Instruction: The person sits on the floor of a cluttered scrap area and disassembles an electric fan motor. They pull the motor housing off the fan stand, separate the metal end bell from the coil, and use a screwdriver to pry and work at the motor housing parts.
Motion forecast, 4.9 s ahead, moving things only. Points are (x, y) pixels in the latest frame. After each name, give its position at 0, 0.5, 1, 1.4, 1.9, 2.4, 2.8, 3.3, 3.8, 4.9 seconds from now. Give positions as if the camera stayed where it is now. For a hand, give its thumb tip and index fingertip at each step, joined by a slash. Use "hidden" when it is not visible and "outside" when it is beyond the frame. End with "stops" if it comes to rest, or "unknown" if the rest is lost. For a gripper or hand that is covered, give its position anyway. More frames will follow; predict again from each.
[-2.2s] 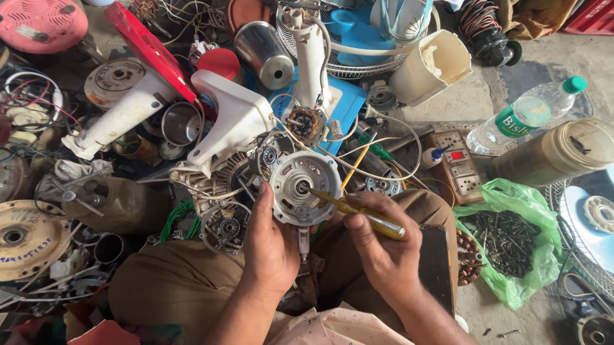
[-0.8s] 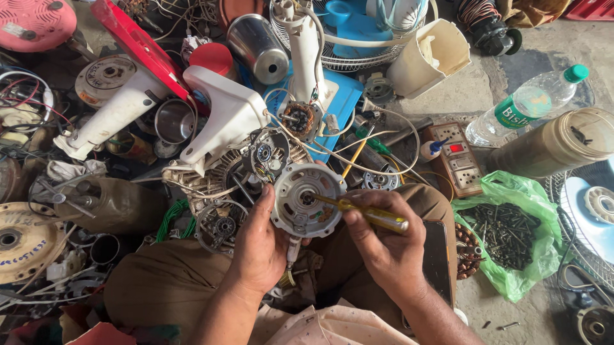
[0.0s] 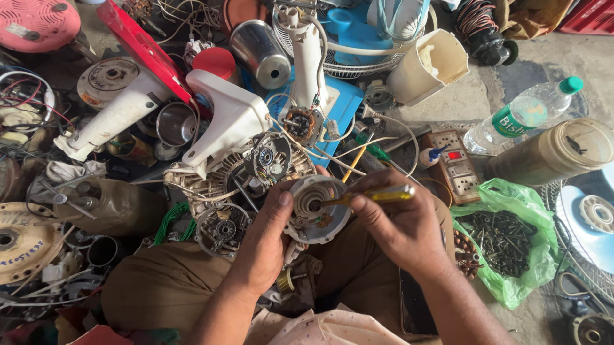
yellow-handled screwdriver: (370, 196) (361, 208) (355, 265) (339, 259) (332, 249) (367, 223) (381, 207) (376, 206) (397, 195) (370, 215)
left hand: (282, 194)/(309, 185) (297, 202)/(313, 186) (276, 193)/(304, 174) (276, 195)/(304, 182) (279, 194)/(305, 181) (277, 192)/(304, 178) (278, 192)/(308, 178) (282, 196)/(311, 183) (290, 202)/(318, 188) (305, 202)/(322, 187)
right hand: (352, 202)/(356, 193) (339, 220)/(339, 206) (341, 262)/(343, 252) (328, 257)/(330, 242) (329, 257)/(317, 244) (354, 227)/(364, 216) (381, 210)/(379, 202) (365, 211)/(370, 198) (394, 191)/(390, 191) (345, 219)/(361, 202)

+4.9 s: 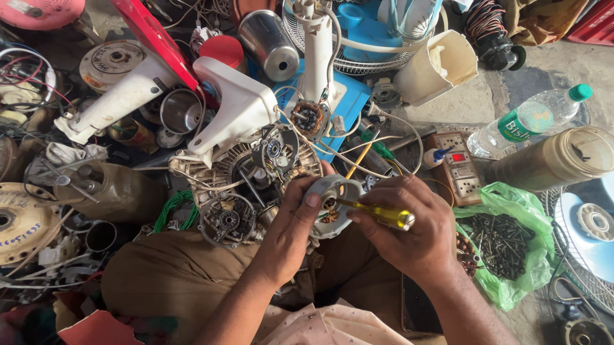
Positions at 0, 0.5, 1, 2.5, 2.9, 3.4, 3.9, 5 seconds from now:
round silver motor end bell: (331, 205) (330, 204) (333, 203) (319, 194) (318, 192) (320, 197) (324, 204) (327, 205)
yellow-handled screwdriver: (376, 212) (371, 183) (374, 197) (336, 246) (353, 256) (370, 223) (397, 197) (376, 197)
left hand: (311, 196)/(327, 182) (317, 202)/(329, 186) (322, 206)/(331, 187) (287, 189)/(308, 179) (277, 185)/(307, 176) (280, 186)/(307, 183) (287, 189)/(317, 175) (308, 201)/(321, 183)
right hand: (350, 215)/(367, 198) (353, 188)/(362, 186) (385, 185)/(373, 197) (329, 250)/(321, 234) (343, 247)/(344, 240) (355, 224)/(365, 217) (390, 202)/(404, 187) (360, 204)/(372, 187)

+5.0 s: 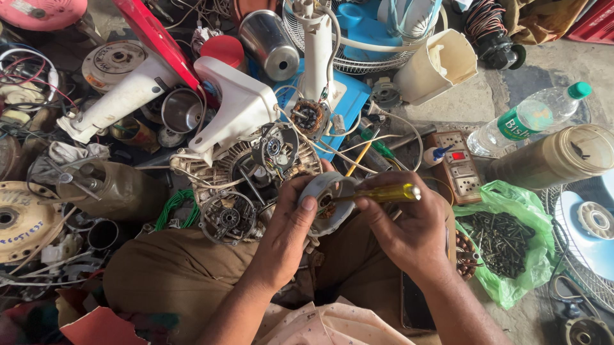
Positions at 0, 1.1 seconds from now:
round silver motor end bell: (327, 202) (318, 193)
left hand: (308, 198)/(321, 181) (281, 189)/(302, 169)
right hand: (359, 202)/(371, 184) (394, 204)/(381, 207)

